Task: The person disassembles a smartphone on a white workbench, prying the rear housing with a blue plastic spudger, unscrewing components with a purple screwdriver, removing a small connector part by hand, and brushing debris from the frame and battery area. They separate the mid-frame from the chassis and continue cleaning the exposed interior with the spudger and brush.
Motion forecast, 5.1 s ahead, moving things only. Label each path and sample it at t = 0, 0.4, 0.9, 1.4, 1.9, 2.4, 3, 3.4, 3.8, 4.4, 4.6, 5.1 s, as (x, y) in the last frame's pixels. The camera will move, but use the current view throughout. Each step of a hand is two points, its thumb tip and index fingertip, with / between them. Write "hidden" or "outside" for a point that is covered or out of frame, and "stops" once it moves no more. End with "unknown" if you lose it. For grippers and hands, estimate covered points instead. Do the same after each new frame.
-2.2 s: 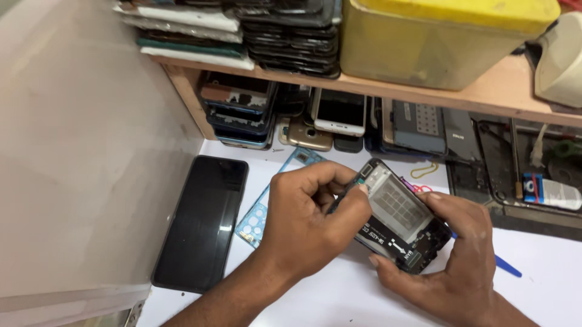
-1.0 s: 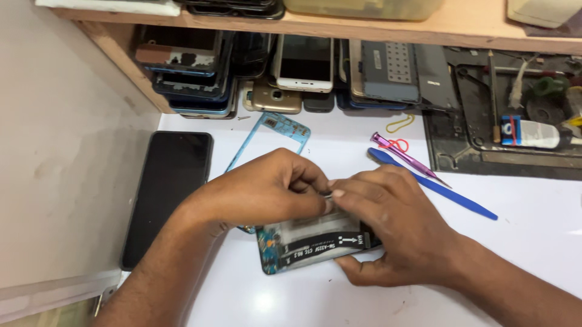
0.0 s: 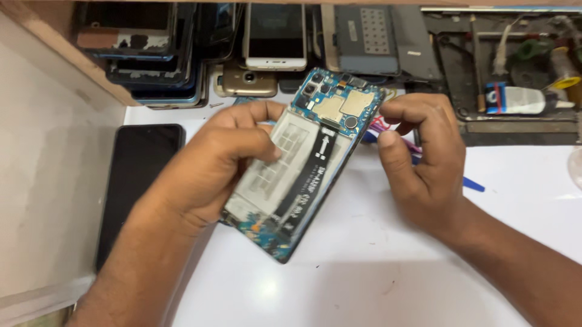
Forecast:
opened smartphone chassis: (302, 163) (269, 149) (270, 137) (265, 136) (277, 138) (312, 174) (321, 183) (333, 182) (336, 182) (330, 188) stops
small silver speaker module: hidden hidden hidden hidden hidden (383, 168) (369, 174) (357, 184) (345, 223) (338, 237) stops
left hand: (275, 150)/(299, 122) (228, 137)/(272, 104) (227, 132)/(255, 104) (222, 132)/(250, 107) (245, 108)/(264, 123) (298, 137)/(293, 116) (300, 140)/(294, 134) (314, 173)/(298, 119) (316, 164)/(297, 111) (304, 203)/(308, 135) (307, 209)/(310, 137) (312, 219)/(314, 140)
right hand: (385, 133)/(386, 114) (346, 154)/(343, 138) (254, 207)/(241, 191) (209, 206)/(208, 204) (333, 207)/(320, 192) (390, 166)/(386, 159) (379, 177)/(367, 160) (368, 191)/(359, 173) (356, 233)/(346, 217) (350, 248)/(336, 231) (350, 249)/(335, 232) (357, 240)/(337, 224)

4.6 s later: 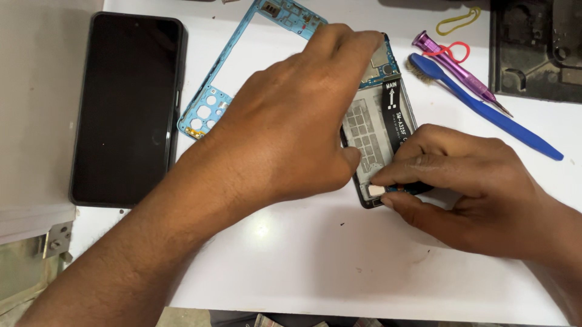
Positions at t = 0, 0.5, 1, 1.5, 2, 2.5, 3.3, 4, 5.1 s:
opened smartphone chassis: (376, 123) (378, 121) (375, 120) (378, 118) (379, 116) (382, 112) (395, 134) (386, 163) (380, 166)
left hand: (340, 148)/(366, 37) (346, 162)/(370, 44) (372, 185)/(383, 51) (374, 180)/(382, 41) (363, 75)/outside (292, 32)/outside (347, 98)/(357, 54) (361, 130)/(345, 128) (341, 130)/(340, 111)
right hand: (390, 205)/(375, 181) (401, 195)/(379, 171) (421, 163)/(410, 146) (426, 149)/(418, 131) (432, 127)/(430, 114) (366, 185)/(422, 69) (400, 170)/(407, 99) (388, 162)/(396, 133) (388, 163)/(376, 142)

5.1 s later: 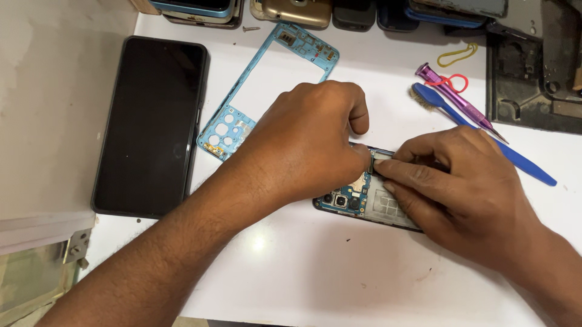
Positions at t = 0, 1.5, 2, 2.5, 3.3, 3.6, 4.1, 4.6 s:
opened smartphone chassis: (387, 189) (384, 191) (383, 190) (381, 189) (389, 188) (385, 187) (397, 185) (394, 180)
left hand: (351, 154)/(350, 136) (348, 163)/(350, 142) (342, 158)/(350, 141) (345, 160)/(347, 144) (355, 160)/(353, 141) (357, 162)/(350, 141) (362, 138)/(355, 125) (316, 104)/(265, 67)
right hand: (394, 187)/(384, 166) (400, 195)/(371, 173) (396, 181)/(374, 161) (397, 191)/(372, 165) (403, 192)/(376, 169) (402, 193)/(374, 170) (404, 196)/(383, 175) (407, 192)/(379, 169)

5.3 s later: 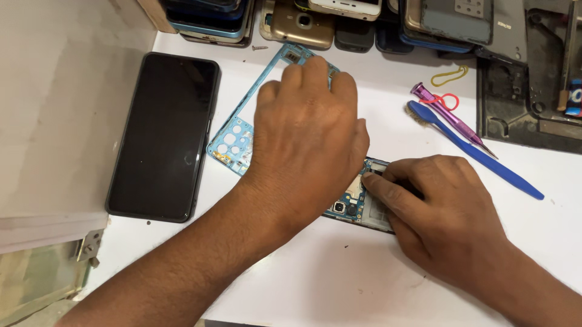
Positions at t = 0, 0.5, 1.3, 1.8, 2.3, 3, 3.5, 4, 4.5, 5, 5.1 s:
left hand: (344, 122)/(331, 110) (364, 161)/(366, 156) (355, 173)/(365, 164) (357, 169)/(362, 148) (355, 169)/(357, 148) (359, 168)/(357, 147) (361, 170)/(358, 145) (358, 172)/(357, 140) (357, 171)/(359, 138) (359, 162)/(358, 128) (355, 124)/(346, 91)
right hand: (394, 203)/(370, 181) (411, 176)/(404, 160) (405, 178)/(403, 157) (404, 179)/(404, 157) (403, 180)/(401, 157) stops

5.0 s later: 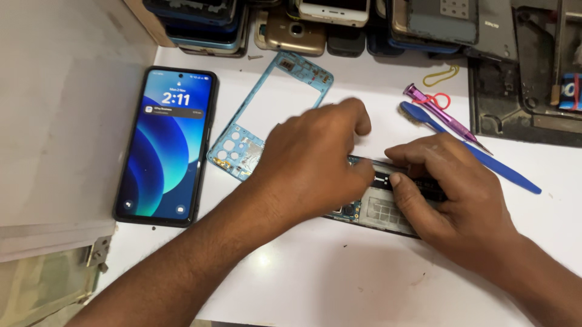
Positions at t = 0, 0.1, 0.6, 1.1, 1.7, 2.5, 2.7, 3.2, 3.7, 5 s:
opened smartphone chassis: (380, 196) (380, 197) (387, 194) (400, 200) (400, 200) (400, 200) (400, 200) (400, 200) (382, 169) (385, 159)
light blue phone mid-frame: (270, 118) (270, 118) (290, 106) (371, 110) (415, 118) (364, 166) (360, 174) (480, 38) (401, 70) (384, 156)
left hand: (354, 164)/(352, 132) (347, 128)/(338, 97) (308, 132)/(266, 72) (375, 130)/(315, 32) (408, 141)/(407, 52) (395, 105)/(391, 143) (402, 110)/(394, 149) (382, 179)/(373, 98) (349, 190)/(363, 92) (310, 190)/(341, 95)
right hand: (395, 181)/(393, 157) (396, 181)/(393, 157) (399, 178)/(395, 156) (412, 173)/(412, 149) (452, 229)/(426, 134) (424, 177)/(488, 87) (422, 183)/(464, 100) (462, 145)/(562, 54) (440, 171)/(506, 69) (444, 208)/(455, 120)

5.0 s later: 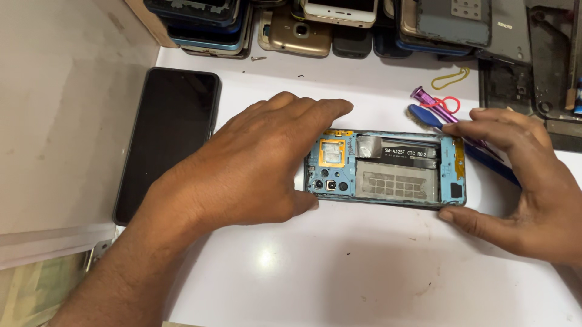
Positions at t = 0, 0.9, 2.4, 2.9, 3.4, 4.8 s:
opened smartphone chassis: (387, 170) (388, 174) (389, 174) (391, 174) (389, 174) (379, 181)
light blue phone mid-frame: (386, 167) (386, 172) (387, 172) (389, 172) (388, 173) (373, 177)
blue toothbrush: (479, 156) (470, 141) (464, 120) (478, 140) stops
purple screwdriver: (452, 121) (462, 110) stops
red rubber band: (444, 105) (457, 93) (461, 90) stops
left hand: (309, 199)/(342, 103) (307, 203)/(341, 104) (311, 205)/(344, 107) (314, 207)/(345, 107) (317, 211)/(340, 111) (311, 203)/(336, 145)
right hand: (446, 219)/(460, 129) (490, 149)/(479, 122) (438, 224)/(451, 135) (443, 221)/(452, 136) (443, 222)/(451, 139) (351, 221)/(352, 132)

